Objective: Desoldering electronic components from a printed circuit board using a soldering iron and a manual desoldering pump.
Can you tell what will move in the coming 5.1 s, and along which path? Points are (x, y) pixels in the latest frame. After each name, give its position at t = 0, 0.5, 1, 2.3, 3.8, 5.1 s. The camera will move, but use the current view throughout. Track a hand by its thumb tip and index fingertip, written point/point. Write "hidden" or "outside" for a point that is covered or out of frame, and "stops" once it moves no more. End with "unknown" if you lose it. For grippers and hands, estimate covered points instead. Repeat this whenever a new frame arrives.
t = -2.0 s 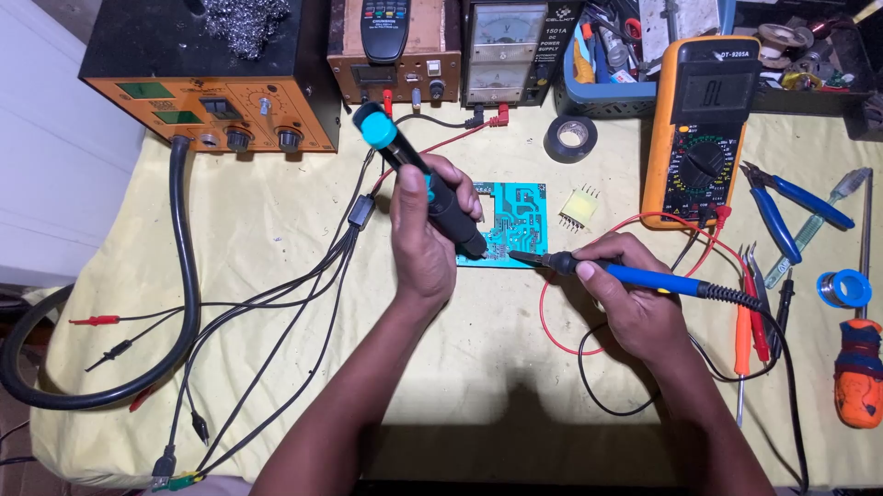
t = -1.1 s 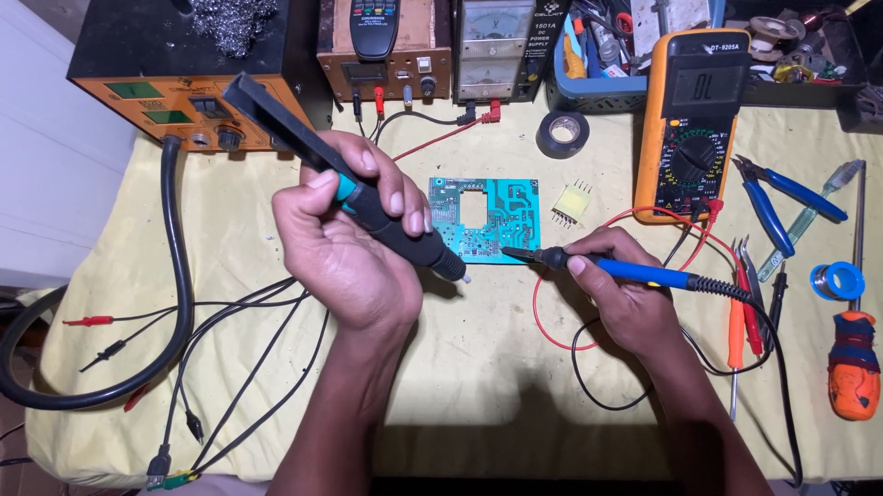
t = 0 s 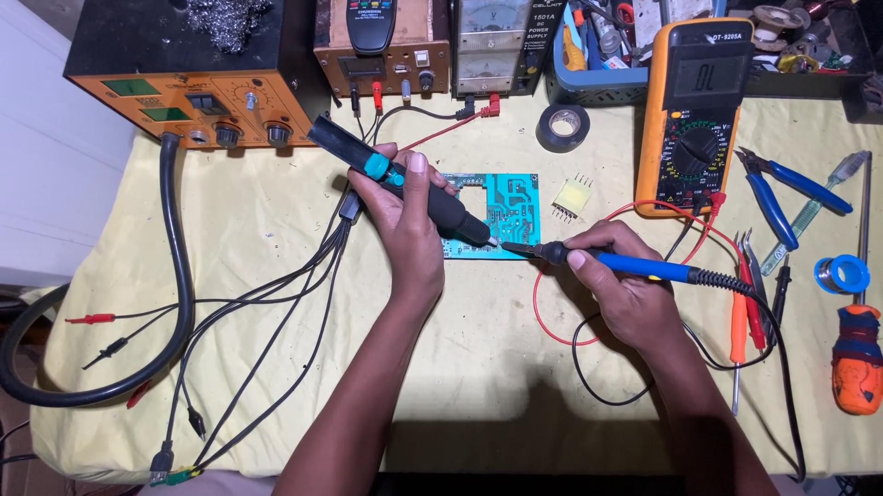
black and teal desoldering pump: (407, 183) (415, 188) (463, 190) (385, 189) (408, 190) (407, 189)
blue-handled soldering iron: (604, 262) (605, 263) (682, 225) (626, 246) (613, 240) (605, 232)
left hand: (416, 156)/(391, 145) (436, 165)/(410, 154) (509, 197)/(495, 187) (392, 175)/(404, 169) (439, 176)/(418, 172) (440, 178)/(419, 171)
right hand: (575, 249)/(568, 242) (574, 250)/(567, 244) (686, 213)/(675, 214) (616, 233)/(609, 238) (592, 225)/(585, 229) (581, 224)/(579, 225)

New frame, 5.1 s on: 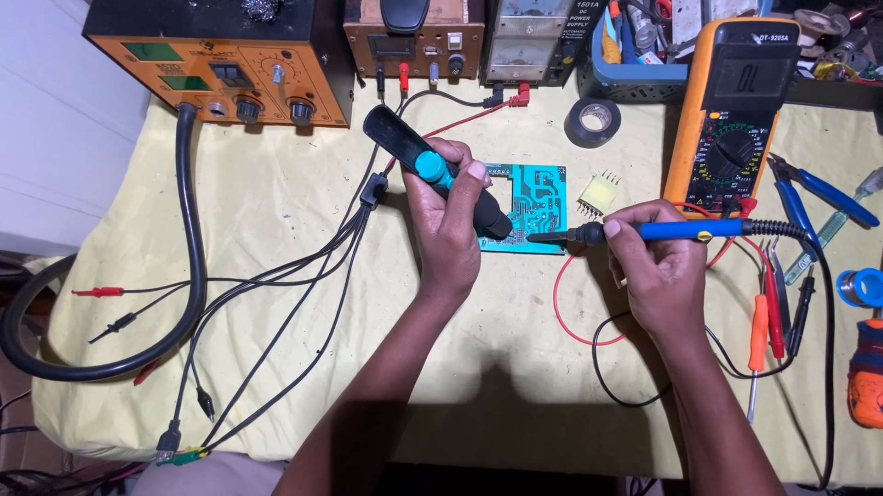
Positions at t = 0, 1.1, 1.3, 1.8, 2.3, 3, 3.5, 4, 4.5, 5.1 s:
blue-handled soldering iron: (635, 231) (638, 245) (637, 250) (637, 242) (636, 242) (636, 244) (633, 247) stops
right hand: (611, 222)/(608, 223) (624, 256)/(612, 234) (621, 262)/(610, 238) (625, 244)/(613, 228) (620, 237)/(610, 225) (613, 239)/(607, 236) (612, 245)/(605, 236) (614, 245)/(606, 237) (609, 245)/(600, 238) (609, 251)/(599, 241)

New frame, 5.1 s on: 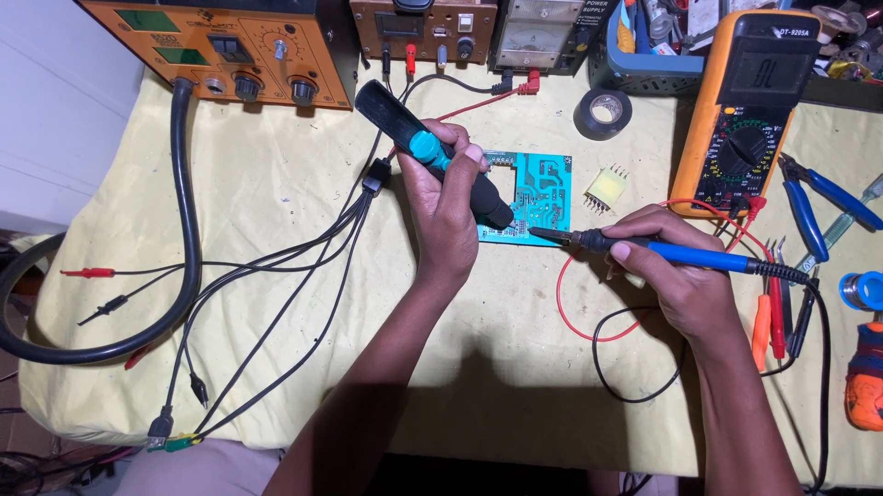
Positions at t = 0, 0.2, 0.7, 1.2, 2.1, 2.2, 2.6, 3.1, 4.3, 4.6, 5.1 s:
black and teal desoldering pump: (435, 156) (431, 156) (429, 144) (442, 147) (475, 151) (483, 155) (529, 152) (398, 237) (398, 317) (404, 280) (436, 295)
blue-handled soldering iron: (640, 248) (638, 247) (639, 248) (637, 247) (641, 245) (646, 242) (711, 230) (707, 230) (708, 228) (698, 227) (682, 232)
left hand: (471, 150)/(452, 138) (466, 148)/(444, 134) (444, 136)/(416, 92) (461, 145)/(461, 130) (505, 161)/(501, 138) (514, 165)/(508, 146) (559, 165)/(555, 121) (311, 193)/(424, 283) (356, 306)/(428, 348) (357, 243)/(436, 267) (377, 306)/(484, 317)
right hand: (616, 246)/(607, 236) (616, 246)/(610, 237) (615, 249)/(615, 239) (613, 249)/(613, 232) (614, 247)/(613, 225) (626, 240)/(625, 219) (700, 226)/(701, 203) (703, 225)/(704, 190) (706, 225)/(701, 186) (697, 223)/(687, 199) (678, 228)/(667, 208)

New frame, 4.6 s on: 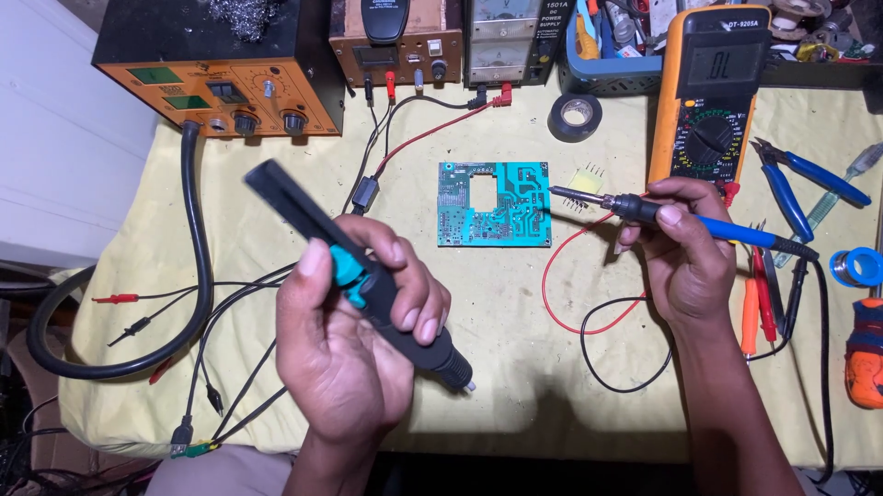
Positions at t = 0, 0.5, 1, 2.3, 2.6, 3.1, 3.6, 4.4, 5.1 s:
black and teal desoldering pump: (362, 278) (383, 287) (389, 280) (438, 200) (431, 220) (440, 208) (454, 254) stops
blue-handled soldering iron: (668, 216) (654, 222) (643, 221) (669, 211) (670, 210) (659, 217) (623, 250) (622, 245) (621, 242)
green printed circuit board: (494, 204) (494, 204) (494, 204) (485, 219) (486, 234) (494, 257) (513, 266) stops
left hand: (318, 249)/(390, 266) (326, 297)/(435, 307) (362, 252)/(408, 258) (443, 211)/(426, 214) (455, 234)/(432, 249) (458, 223)/(430, 233) (460, 269)/(449, 278) (466, 262)/(456, 271) (465, 263)/(458, 253)
right hand: (665, 213)/(656, 191) (648, 218)/(638, 200) (636, 215)/(626, 200) (664, 204)/(658, 196) (665, 205)/(656, 197) (649, 213)/(648, 202) (599, 242)/(603, 233) (597, 233)/(600, 228) (589, 238)/(594, 229)

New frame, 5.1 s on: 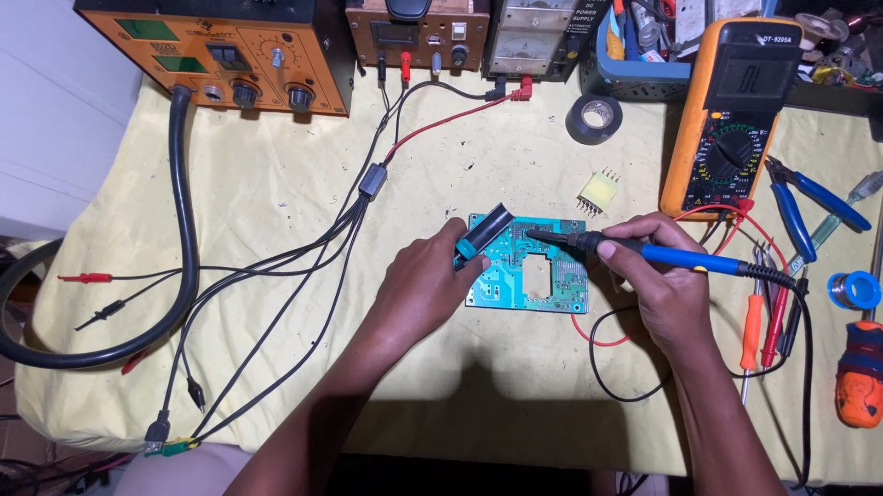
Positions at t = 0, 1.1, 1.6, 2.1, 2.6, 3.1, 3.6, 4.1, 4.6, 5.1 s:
black and teal desoldering pump: (466, 248) (413, 129) (455, 126) (450, 137) (457, 140) (516, 144) (447, 182) (458, 157) (466, 151) (472, 151)
blue-handled soldering iron: (635, 249) (633, 252) (628, 252) (629, 253) (627, 253) (652, 248) (714, 251) (631, 264) (628, 262) (623, 270)
left hand: (474, 261)/(466, 249) (429, 108)/(427, 85) (469, 123)/(478, 107) (456, 133)/(470, 115) (468, 137)/(477, 118) (546, 165)/(539, 143) (426, 168)/(483, 190) (389, 122)/(483, 163) (418, 120)/(489, 155) (429, 118)/(496, 158)
right hand: (602, 243)/(608, 234) (600, 247)/(603, 240) (599, 250)/(603, 237) (598, 250)/(602, 236) (598, 250)/(602, 237) (623, 241)/(628, 229) (697, 245)/(702, 239) (606, 256)/(610, 248) (602, 257)/(606, 248) (596, 261)/(598, 256)

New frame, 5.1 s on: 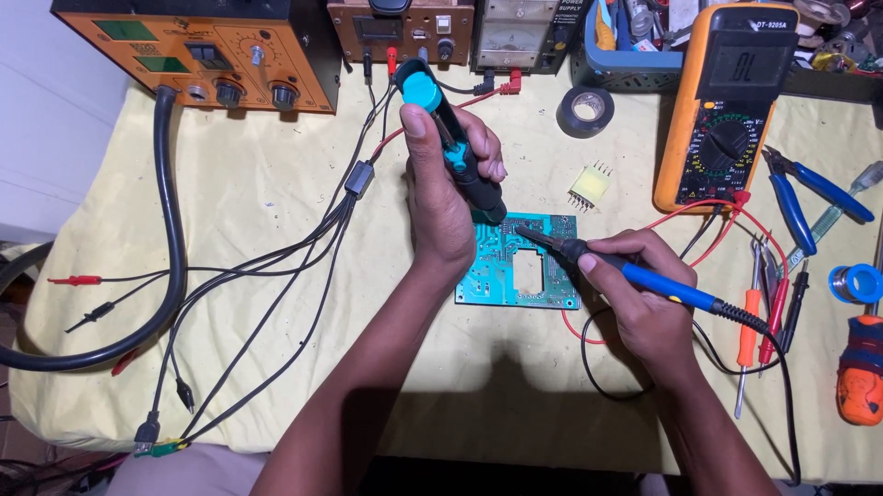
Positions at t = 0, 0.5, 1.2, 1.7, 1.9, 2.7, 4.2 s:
black and teal desoldering pump: (453, 146) (454, 142) (425, 125) (428, 131) stops
blue-handled soldering iron: (615, 266) (614, 266) (612, 270) (613, 272) (615, 270) (615, 268) (602, 288)
left hand: (406, 113)/(478, 153) (420, 109)/(488, 131) (430, 107)/(423, 72) (444, 121)/(432, 85) stops
right hand: (588, 256)/(590, 252) (583, 261)/(591, 250) (585, 259)/(589, 255) (587, 270)/(594, 260) (591, 268)/(597, 257) (592, 267)/(599, 255) (572, 283)/(576, 276)

